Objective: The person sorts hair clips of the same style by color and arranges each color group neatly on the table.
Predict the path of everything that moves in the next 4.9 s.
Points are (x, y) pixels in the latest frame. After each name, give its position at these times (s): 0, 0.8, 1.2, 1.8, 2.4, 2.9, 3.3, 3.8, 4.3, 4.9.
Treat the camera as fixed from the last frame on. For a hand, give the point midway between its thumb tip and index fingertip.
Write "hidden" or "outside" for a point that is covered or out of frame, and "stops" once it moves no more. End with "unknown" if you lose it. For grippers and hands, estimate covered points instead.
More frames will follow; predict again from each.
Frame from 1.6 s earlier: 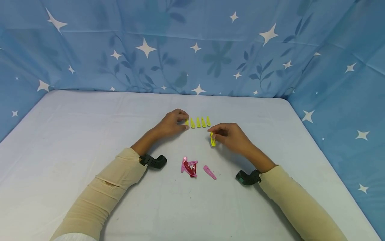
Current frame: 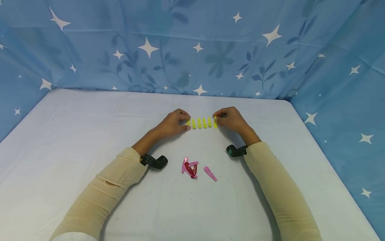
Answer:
pink hair clip: (210, 173) (210, 173) (210, 173) (210, 173) (210, 173) (209, 172) (209, 172) (209, 169) (208, 164) (203, 152)
pink hair clip: (192, 164) (192, 164) (192, 164) (192, 164) (192, 164) (195, 163) (195, 164) (194, 159) (190, 148) (189, 142)
left hand: (193, 122) (193, 119) (193, 118) (197, 133) (199, 157) (198, 164) (198, 167) (199, 159) (195, 149) (193, 139)
right hand: (218, 118) (221, 118) (224, 121) (222, 127) (215, 158) (209, 171) (210, 172) (210, 169) (210, 162) (205, 149)

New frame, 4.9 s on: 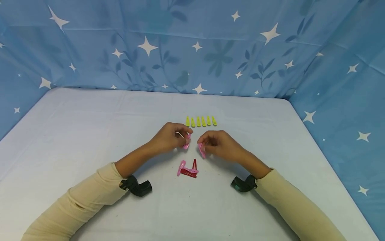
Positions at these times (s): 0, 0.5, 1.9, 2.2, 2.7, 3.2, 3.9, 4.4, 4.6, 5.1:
pink hair clip: (202, 151) (198, 139) (194, 137) stops
pink hair clip: (191, 170) (191, 170) (191, 170) (191, 170) (191, 170) (191, 170) (189, 169) (187, 167) (188, 164) (195, 152)
right hand: (204, 147) (201, 136) (197, 132) (199, 132) (198, 145) (189, 163) (189, 169) (190, 169) (189, 165) (198, 149)

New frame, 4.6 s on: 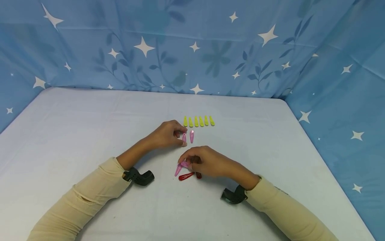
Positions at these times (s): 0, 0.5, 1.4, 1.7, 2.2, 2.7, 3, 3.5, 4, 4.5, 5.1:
pink hair clip: (186, 165) (193, 153) (200, 137) stops
right hand: (188, 165) (196, 150) (202, 134) (202, 133) (202, 133) (201, 134) (201, 134) (202, 136) (195, 148) (188, 158) (183, 164)

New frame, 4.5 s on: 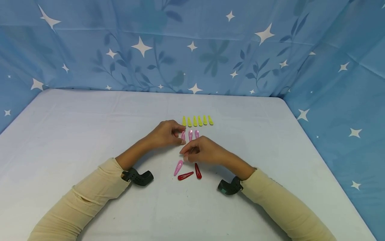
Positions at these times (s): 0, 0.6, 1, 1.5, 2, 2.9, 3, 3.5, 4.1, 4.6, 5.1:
pink hair clip: (179, 167) (179, 167) (178, 168) (177, 170) (177, 161) (191, 147) (192, 146) (199, 140) (204, 135) stops
right hand: (187, 157) (181, 163) (179, 167) (182, 169) (180, 161) (192, 146) (193, 144) (201, 137) (205, 132) stops

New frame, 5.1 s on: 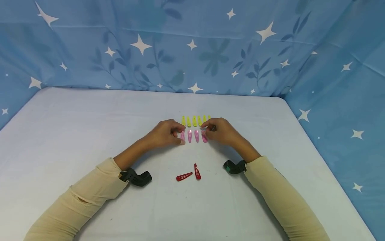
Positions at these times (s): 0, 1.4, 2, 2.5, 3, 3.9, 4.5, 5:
red hair clip: (184, 177) (184, 177) (186, 176) (188, 179) (188, 174) (183, 159) (183, 153) (182, 156)
red hair clip: (197, 172) (197, 172) (197, 172) (198, 171) (199, 169) (198, 161) (193, 155) (191, 156)
left hand: (187, 136) (187, 169) (186, 177) (187, 181) (191, 176) (190, 155) (188, 149) (187, 152)
right hand: (206, 131) (201, 158) (197, 172) (198, 172) (200, 166) (200, 158) (194, 152) (194, 152)

